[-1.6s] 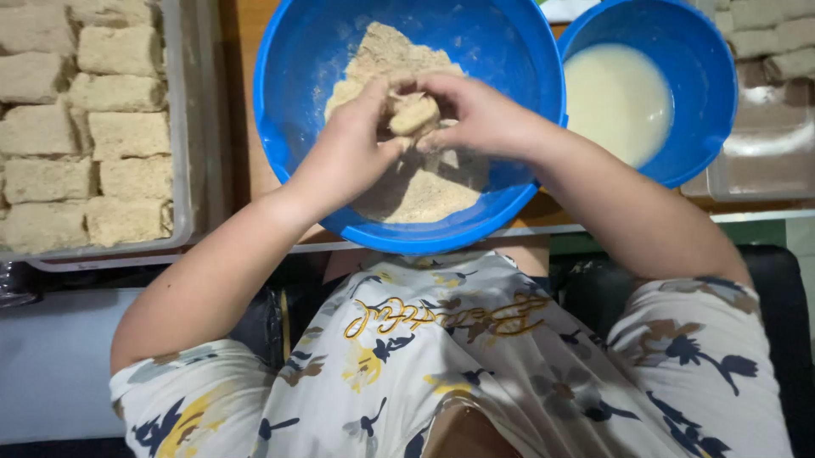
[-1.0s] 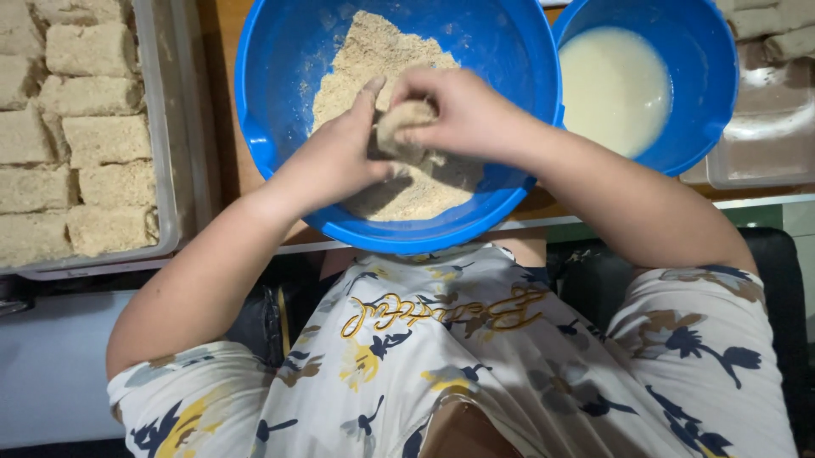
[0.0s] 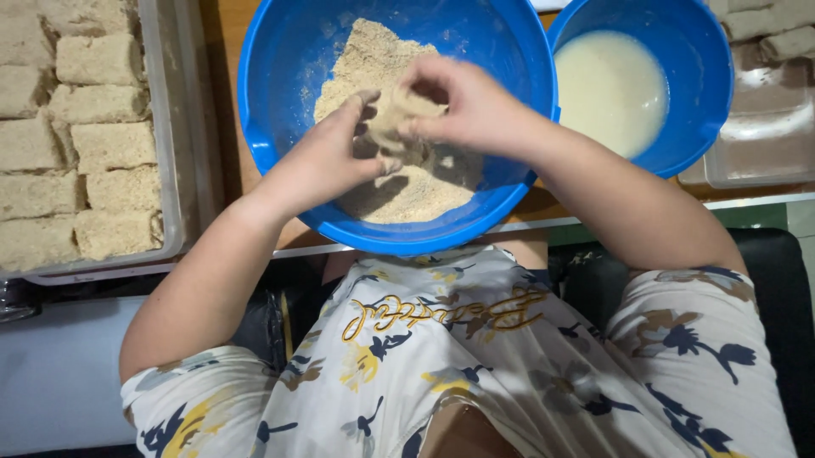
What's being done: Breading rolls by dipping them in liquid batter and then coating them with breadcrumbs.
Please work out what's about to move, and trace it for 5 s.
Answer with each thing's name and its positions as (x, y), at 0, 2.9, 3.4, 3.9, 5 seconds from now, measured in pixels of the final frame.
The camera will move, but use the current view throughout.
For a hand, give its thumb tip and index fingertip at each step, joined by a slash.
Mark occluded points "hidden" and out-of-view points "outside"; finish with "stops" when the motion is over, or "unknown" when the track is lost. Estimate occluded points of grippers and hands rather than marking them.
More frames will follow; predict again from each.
left hand: (396, 168)/(375, 88) outside unknown
right hand: (403, 134)/(400, 97) outside unknown

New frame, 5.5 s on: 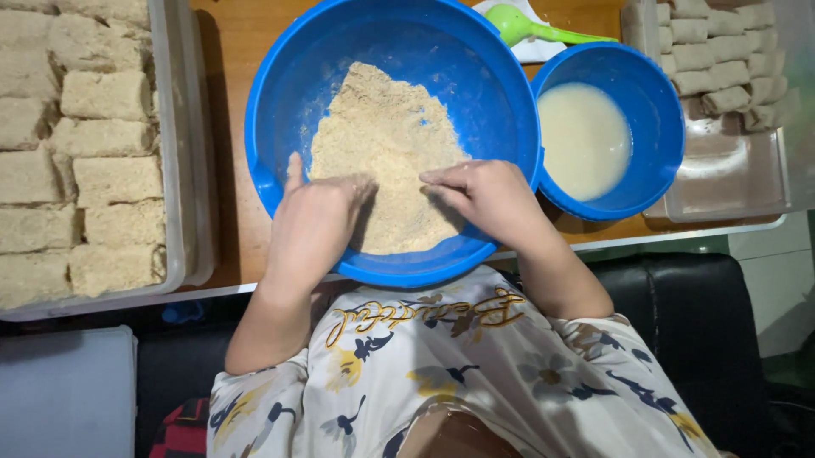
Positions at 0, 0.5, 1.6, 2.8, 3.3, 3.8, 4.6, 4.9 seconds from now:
pale rectangular roll: hidden hidden hidden hidden hidden (616, 99) (576, 117) (569, 126)
left hand: (361, 193)/(369, 189) (377, 208)/(363, 208) (403, 220)/(420, 182) (669, 127)/(695, 117) unknown
right hand: (450, 192)/(424, 178) (438, 179)/(446, 192) (449, 180)/(439, 166) unknown

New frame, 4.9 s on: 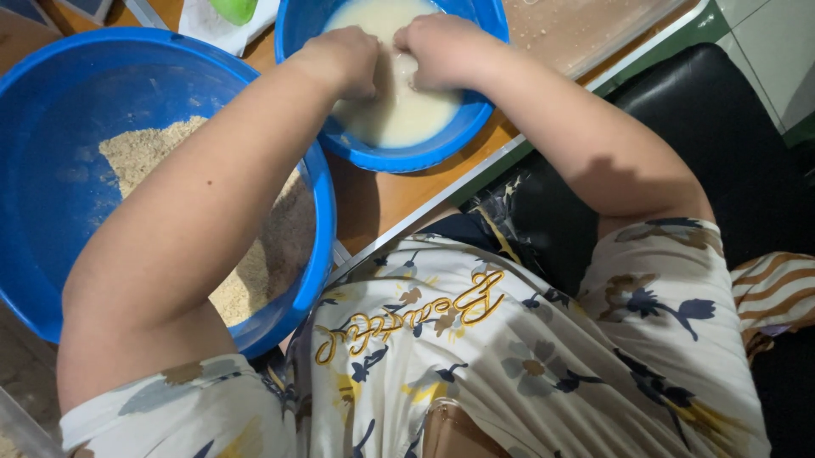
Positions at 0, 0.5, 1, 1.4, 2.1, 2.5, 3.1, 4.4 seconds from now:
pale rectangular roll: (399, 70) (399, 74) (399, 78) (399, 72) (370, 0) outside (388, 22) (374, 52)
left hand: (371, 95)/(368, 65) (364, 58)/(367, 38) (376, 110)/(378, 82) (372, 87)/(369, 69) (377, 22)/outside (363, 15)/outside (377, 48)/(378, 24) (370, 62)/(381, 32)
right hand: (419, 79)/(402, 55) (412, 54)/(397, 39) (414, 91)/(403, 65) (410, 81)/(394, 55) (415, 3)/outside (417, 5)/outside (413, 33)/(400, 9) (404, 48)/(391, 23)

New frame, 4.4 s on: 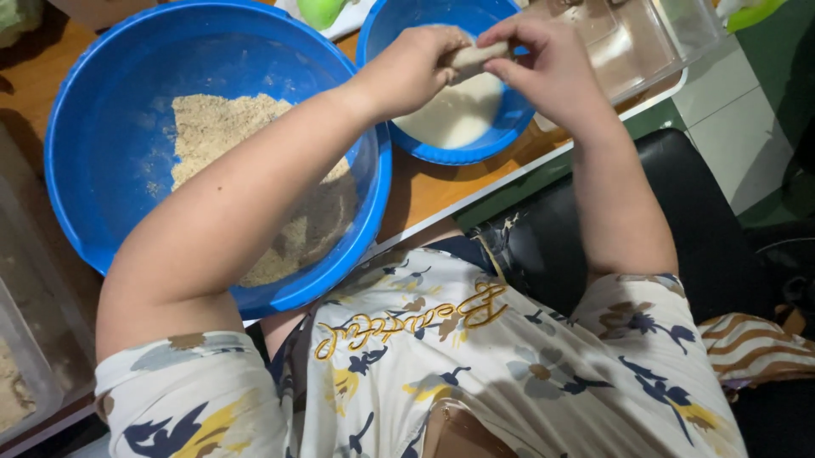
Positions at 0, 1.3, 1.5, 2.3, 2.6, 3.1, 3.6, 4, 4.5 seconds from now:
pale rectangular roll: (475, 56) (474, 49) (436, 51) (302, 194) stops
left hand: (457, 72)/(472, 50) (471, 69)/(476, 51) (431, 46)/(441, 54) (300, 201)/(293, 196) (299, 198)/(275, 177) (249, 126)/(229, 157) (246, 125)/(272, 139) (248, 128)/(254, 166) (231, 117)/(258, 136)
right hand: (491, 63)/(487, 42) (500, 30)/(498, 18) (473, 32)/(473, 23) (313, 185)/(305, 180) (312, 181)/(300, 168) (267, 120)/(289, 141) (244, 123)/(254, 150) (266, 115)/(290, 110) (241, 123)/(246, 158)

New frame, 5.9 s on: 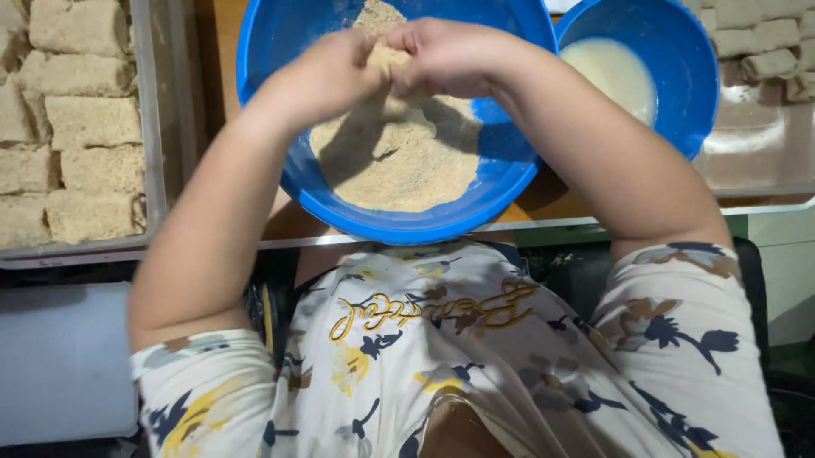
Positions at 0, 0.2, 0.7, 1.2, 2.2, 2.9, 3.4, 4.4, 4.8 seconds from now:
pale rectangular roll: (390, 61) (393, 94) (396, 129) (401, 127) (388, 143) (388, 143) (388, 143) hidden hidden
left hand: (380, 67)/(378, 58) (381, 111)/(383, 98) (374, 145)/(371, 144) (377, 149)/(386, 112) (357, 148)/(357, 155) (338, 174)/(338, 170) (368, 180)/(333, 135) (340, 208)/(353, 203) (354, 191)/(357, 178)
right hand: (397, 99)/(370, 77) (397, 124)/(375, 95) (431, 130)/(386, 106) (423, 127)/(405, 107) (456, 163)/(462, 150) (459, 197)/(435, 208) (436, 201)/(417, 207) (454, 198)/(445, 194) (433, 182)/(415, 165)

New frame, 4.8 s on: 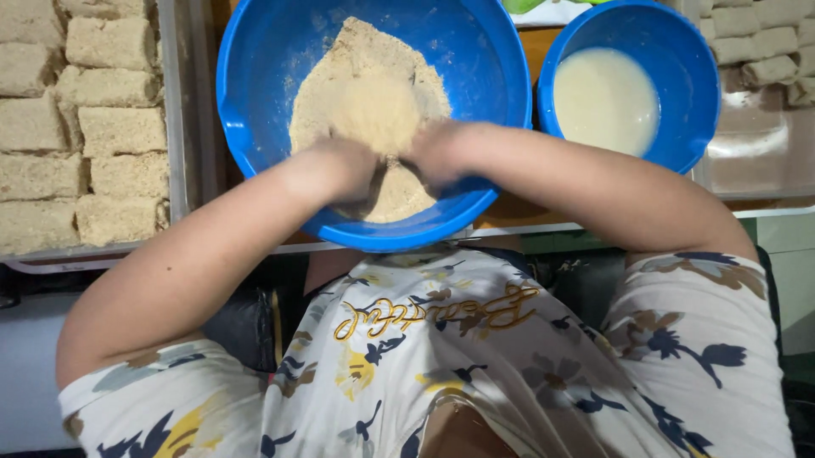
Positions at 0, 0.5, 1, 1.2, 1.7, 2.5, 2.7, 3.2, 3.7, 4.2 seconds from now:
pale rectangular roll: hidden hidden hidden (377, 109) (381, 135) (381, 135) (381, 135) hidden hidden hidden
left hand: (354, 196)/(357, 184) (358, 71)/(324, 47) outside/(365, 12) outside/(374, 10) (356, 16)/(335, 45) (363, 70)/(336, 90) (369, 68)/(369, 87) (356, 172)/(369, 156) (355, 172)/(348, 179) (359, 191)/(350, 200)
right hand: (431, 188)/(414, 171) (427, 49)/(415, 23) outside/(374, 14) outside/(369, 16) (380, 9)/(373, 34) (379, 67)/(389, 84) (370, 65)/(364, 97) (437, 154)/(402, 143) (442, 162)/(415, 150) (426, 181)/(412, 155)

